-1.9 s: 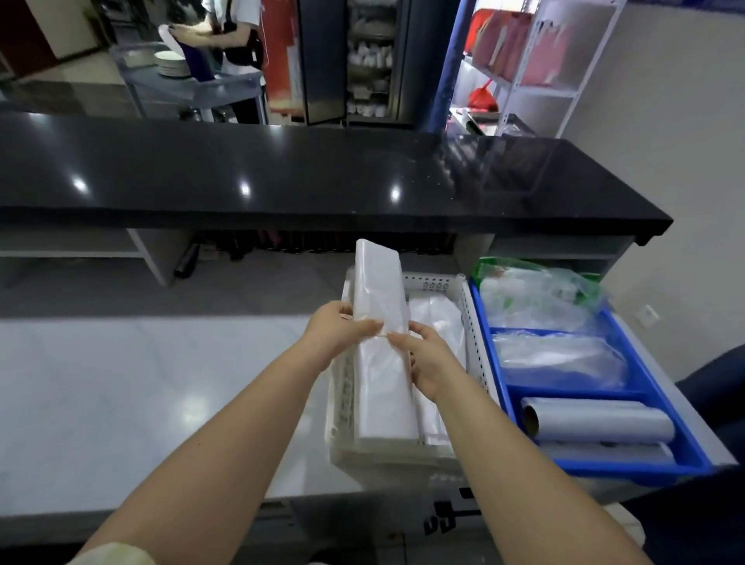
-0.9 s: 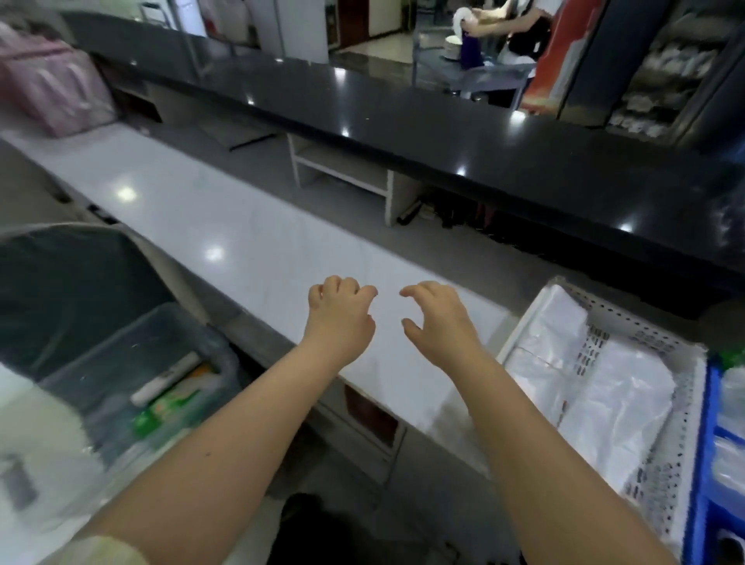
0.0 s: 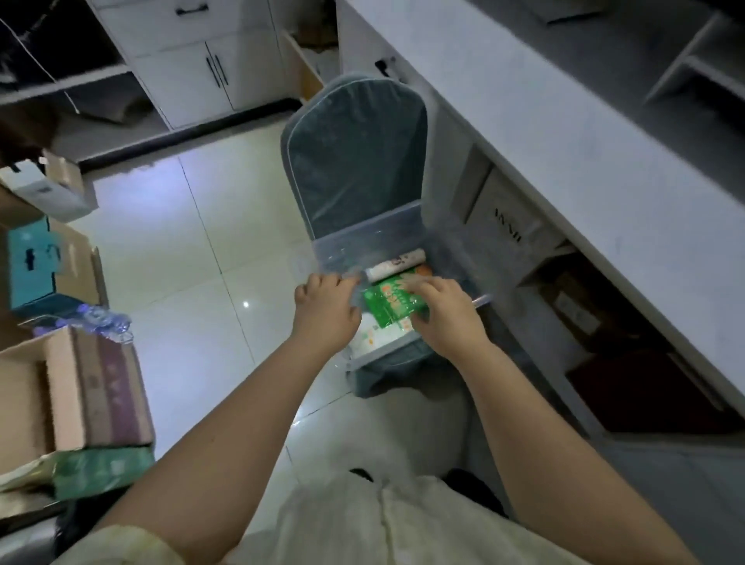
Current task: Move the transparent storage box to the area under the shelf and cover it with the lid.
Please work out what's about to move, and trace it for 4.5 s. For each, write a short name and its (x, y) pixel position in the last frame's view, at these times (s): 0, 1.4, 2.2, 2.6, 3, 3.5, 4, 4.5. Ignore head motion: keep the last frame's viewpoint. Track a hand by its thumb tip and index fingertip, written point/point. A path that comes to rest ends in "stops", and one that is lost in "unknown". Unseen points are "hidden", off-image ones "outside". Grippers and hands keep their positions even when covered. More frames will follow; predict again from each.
transparent storage box: (387, 291) (387, 285) (409, 398) outside outside hidden hidden hidden
left hand: (354, 302)/(357, 274) (321, 246)/(340, 221) (352, 319)/(395, 325) outside outside unknown
right hand: (415, 317)/(409, 290) (356, 340)/(399, 346) (363, 503)/(392, 527) outside unknown

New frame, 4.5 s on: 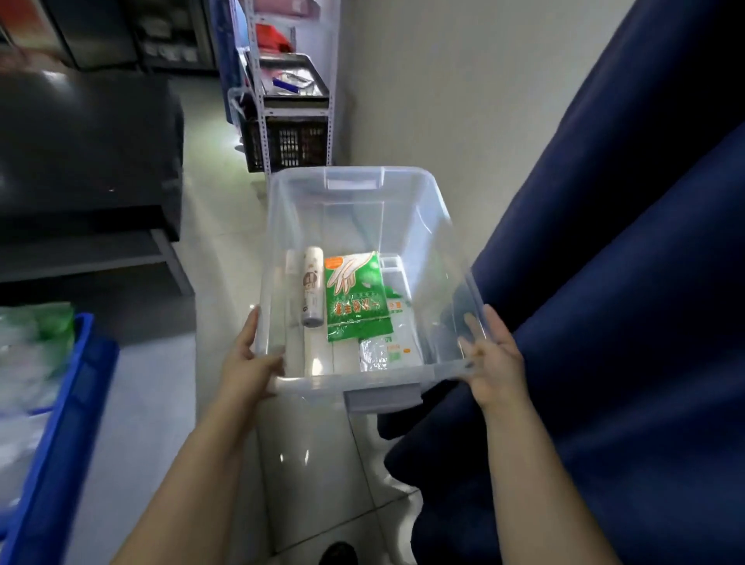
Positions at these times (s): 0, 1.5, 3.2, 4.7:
transparent storage box: (363, 285) (195, 68) (202, 58) (245, 96)
left hand: (287, 354)/(260, 306) (169, 75)/(149, 63) (170, 32)/(186, 33) (220, 62)/(224, 62)
right hand: (467, 344)/(482, 309) (245, 67)/(245, 61) (196, 52)/(197, 59) (216, 94)/(220, 98)

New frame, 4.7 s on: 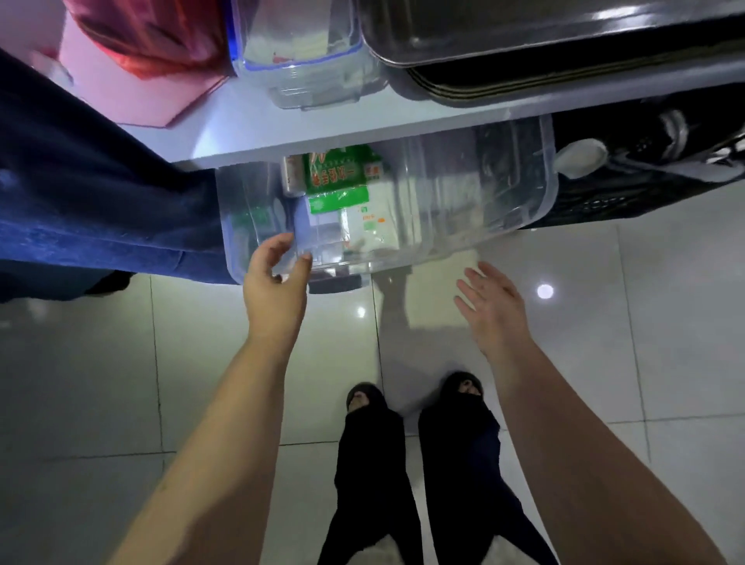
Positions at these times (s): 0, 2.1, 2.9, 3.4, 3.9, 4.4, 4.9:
transparent box lid: (487, 181) (450, 232) (293, 224) (286, 207) (293, 192) (292, 180) (293, 184)
left hand: (303, 254)/(294, 238) (349, 291)/(353, 227) (198, 287)/(187, 256) (215, 272)/(219, 270) (224, 243)/(232, 252) (290, 268)/(264, 239) (294, 248)/(290, 218)
right hand: (475, 279)/(475, 268) (492, 316)/(502, 281) (396, 289)/(424, 238) (395, 210)/(402, 201) (398, 237)/(391, 232) (321, 257)/(326, 210) (336, 246)/(329, 216)

